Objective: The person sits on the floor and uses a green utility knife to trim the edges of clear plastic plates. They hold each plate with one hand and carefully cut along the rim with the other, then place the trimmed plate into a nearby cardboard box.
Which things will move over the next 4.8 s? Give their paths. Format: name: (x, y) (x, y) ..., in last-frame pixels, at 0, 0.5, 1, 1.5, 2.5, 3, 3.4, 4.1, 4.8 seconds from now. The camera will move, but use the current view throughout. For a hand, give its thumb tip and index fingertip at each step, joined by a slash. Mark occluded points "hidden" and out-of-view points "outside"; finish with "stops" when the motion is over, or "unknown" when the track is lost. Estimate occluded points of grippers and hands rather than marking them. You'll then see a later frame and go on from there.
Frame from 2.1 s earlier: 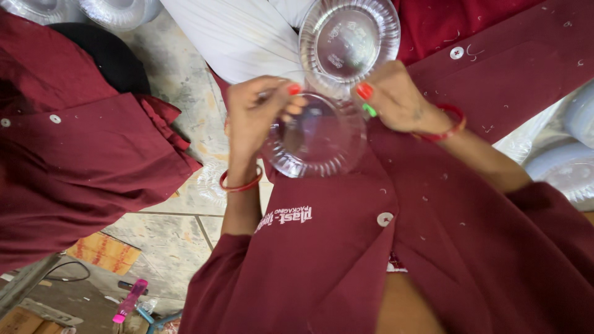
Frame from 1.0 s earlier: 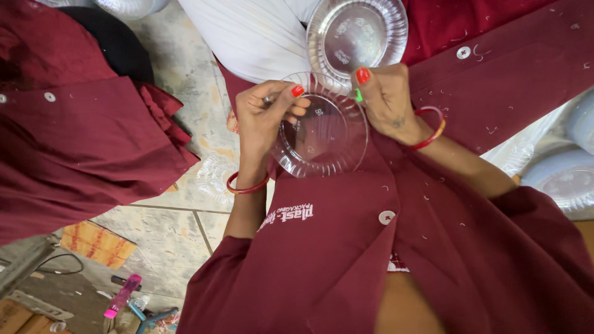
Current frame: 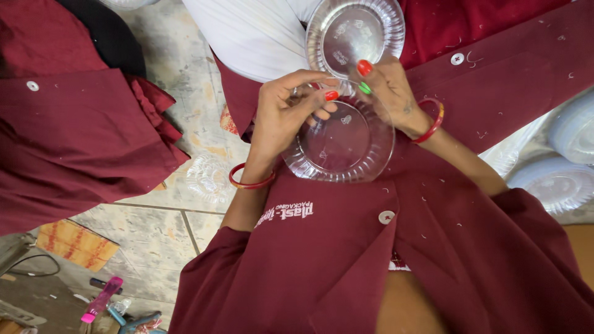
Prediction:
green utility knife: (365, 88) (380, 78) (388, 112) (375, 90) (372, 148) (427, 53) (448, 35) (456, 41) (478, 21)
clear plastic plate: (338, 131) (330, 122) (337, 134) (329, 121) (309, 114) (349, 83) (367, 60) (417, 7) (415, 35)
left hand: (322, 93)/(332, 79) (313, 83)/(317, 67) (309, 88)/(316, 73) (309, 84)/(312, 69) (284, 82)/(285, 67) (311, 60)/(313, 26) (336, 61)/(344, 23) (353, 40)/(381, 16) (394, 70)/(398, 66)
right hand: (367, 65)/(367, 99) (389, 57)/(387, 91) (389, 99)/(393, 115) (383, 68)/(383, 101) (378, 122)/(387, 132) (389, 51)/(389, 33) (411, 21)/(413, 10) (513, 18)/(460, 23) (477, 16)/(458, 32)

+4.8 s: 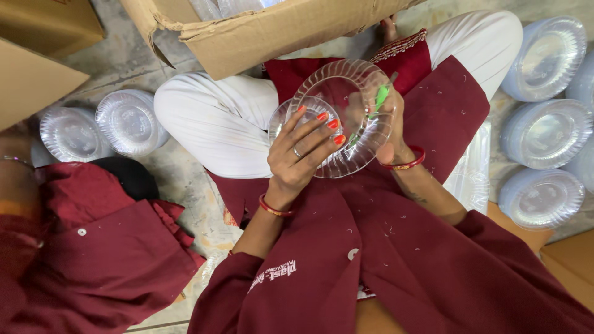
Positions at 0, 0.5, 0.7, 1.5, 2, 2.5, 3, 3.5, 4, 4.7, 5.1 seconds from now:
green utility knife: (381, 97) (381, 103) (381, 101) (374, 94) (363, 99) (351, 104) (346, 104) (343, 103) (374, 91) (369, 91) (415, 68)
clear plastic plate: (341, 118) (337, 113) (337, 111) (333, 87) (328, 84) (329, 81) (327, 78) (328, 78) (340, 72) (342, 70) (330, 72)
left hand: (335, 143)/(335, 140) (335, 139)/(331, 135) (333, 137)/(331, 131) (324, 115)/(329, 98) (325, 108)/(326, 83) (333, 110)/(327, 75) (331, 100)/(328, 66) (331, 95)/(327, 63) (310, 87)/(324, 63) (326, 97)/(328, 67) (306, 86)/(269, 38)
right hand: (377, 95)/(372, 106) (378, 147)/(366, 112) (376, 142)/(370, 114) (346, 147)/(357, 92) (329, 143)/(345, 94) (322, 128)/(338, 98) (317, 119)/(333, 94) (321, 111)/(336, 96) (356, 97)/(360, 89) (338, 123)/(350, 93) (439, 55)/(408, 54)

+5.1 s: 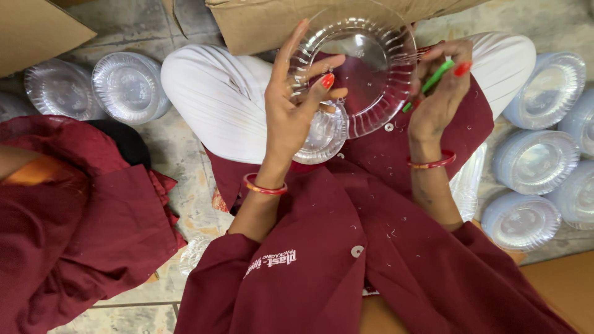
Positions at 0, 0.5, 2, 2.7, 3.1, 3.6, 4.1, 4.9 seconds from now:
green utility knife: (433, 80) (420, 69) (409, 74) (409, 76) (406, 81) (403, 74) (416, 76) outside
clear plastic plate: (353, 70) (351, 86) (344, 78) (342, 76) (340, 76) (338, 69) (317, 70) outside
left hand: (327, 80)/(298, 25) (328, 91)/(312, 37) (321, 81)/(298, 31) (318, 80)/(293, 31) (315, 81)/(293, 32) (313, 75)/(288, 29) (289, 82)/(270, 41) outside
right hand: (461, 71)/(427, 66) (414, 108)/(407, 73) (390, 132)/(407, 85) (389, 127)/(406, 92) (383, 130)/(406, 91) (382, 118)/(398, 82) (416, 101)/(406, 89) outside

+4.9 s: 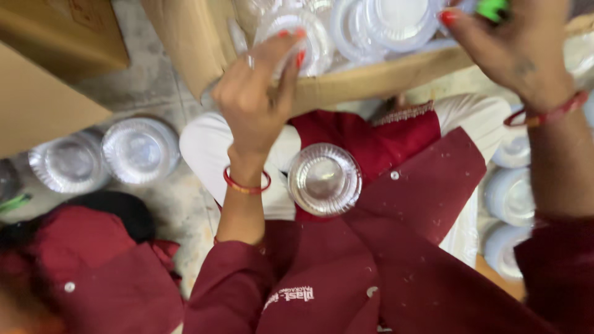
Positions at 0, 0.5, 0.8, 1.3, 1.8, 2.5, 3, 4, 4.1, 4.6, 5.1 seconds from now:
green utility knife: (492, 9) (310, 23) outside (497, 76) (415, 209) (401, 198) (424, 182) (491, 169) (519, 179) (429, 204) (429, 168)
clear plastic plate: (293, 45) outside outside hidden hidden hidden hidden hidden hidden hidden hidden
small bunch of clear plastic plates: hidden (300, 54) (308, 44) (414, 126) (393, 170) (367, 156) (370, 136) (362, 139) (364, 137) (370, 147) (366, 151)
clear plastic plate: hidden hidden hidden hidden hidden hidden hidden (448, 118) (482, 114) hidden hidden
left hand: (292, 61)/(290, 45) (315, 63)/(307, 48) (319, 78)/(311, 54) (369, 166)/(383, 105) (396, 233)/(394, 149) (336, 150)/(328, 150) (315, 158)/(306, 134) (334, 157)/(336, 132) (334, 157)/(331, 126) (357, 168)/(336, 132) (345, 166)/(323, 131)
right hand: (450, 24)/(456, 13) (293, 49)/(315, 27) (307, 28)/(317, 12) (457, 92)/(451, 69) (469, 149)/(393, 137) (397, 189)/(387, 157) (409, 164)/(417, 139) (487, 144)/(496, 140) (514, 157)/(526, 153) (384, 205)/(386, 197) (403, 162)/(416, 132)

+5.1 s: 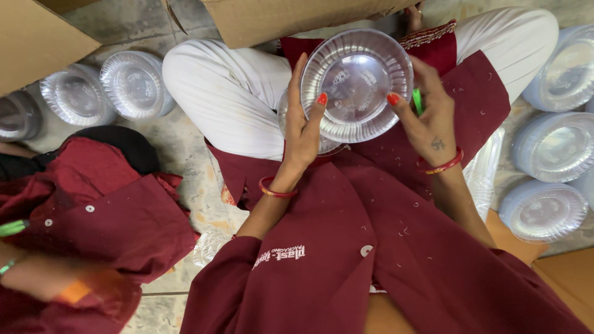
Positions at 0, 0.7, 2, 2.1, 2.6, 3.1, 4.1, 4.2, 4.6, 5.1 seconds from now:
green utility knife: (417, 100) (405, 58) (404, 54) (405, 54) (399, 57) (400, 54) (398, 51) (395, 50) (456, 59) (437, 57)
small bunch of clear plastic plates: (357, 85) (331, 106) (331, 106) (331, 106) (331, 106) (331, 106) (331, 106) (331, 106) (331, 106) hidden
thick bunch of clear plastic plates: hidden hidden hidden hidden hidden outside outside outside (350, 3) (376, 69)
left hand: (324, 98)/(302, 58) (239, 66)/(232, 43) outside outside outside outside outside outside (302, 23)/outside (364, 93)/(340, 45)
right hand: (388, 93)/(407, 58) (379, 66)/(383, 30) (389, 58)/(387, 36) (388, 59)/(387, 35) (383, 61)/(384, 37) (384, 56)/(385, 31) (386, 52)/(386, 45) (383, 50)/(384, 44) (478, 43)/(437, 18) (399, 56)/(407, 40)

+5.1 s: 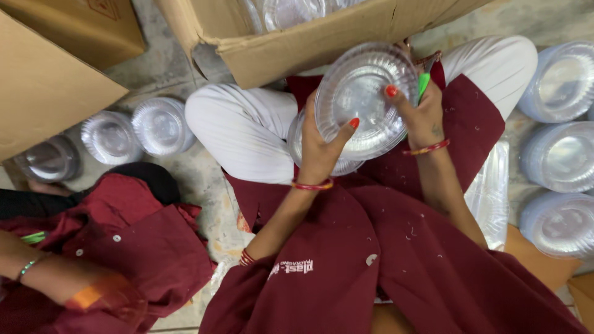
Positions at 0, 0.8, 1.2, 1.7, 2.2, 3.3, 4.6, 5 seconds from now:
green utility knife: (422, 86) (370, 99) (372, 105) (444, 132) (512, 125) (320, 124) (354, 170) (352, 169)
stack of clear plastic plates: (320, 148) (336, 138) (334, 148) (371, 139) (444, 126) (317, 156) (376, 135) (374, 139)
thick bunch of clear plastic plates: (367, 100) (339, 136) (334, 146) (374, 140) (448, 126) (318, 157) (375, 134) (374, 138)
left hand: (357, 122)/(331, 83) (322, 161)/(304, 137) (330, 169)/(297, 143) (348, 139)/(332, 117) (415, 124)/(444, 94) (319, 141)/(316, 132) (352, 154)/(350, 117) (352, 156)/(343, 109)
right hand: (387, 88)/(393, 74) (344, 124)/(359, 93) (338, 143)/(357, 99) (405, 149)/(423, 114) (454, 137)/(488, 99) (311, 143)/(302, 147) (360, 125)/(344, 125) (363, 122)/(346, 120)

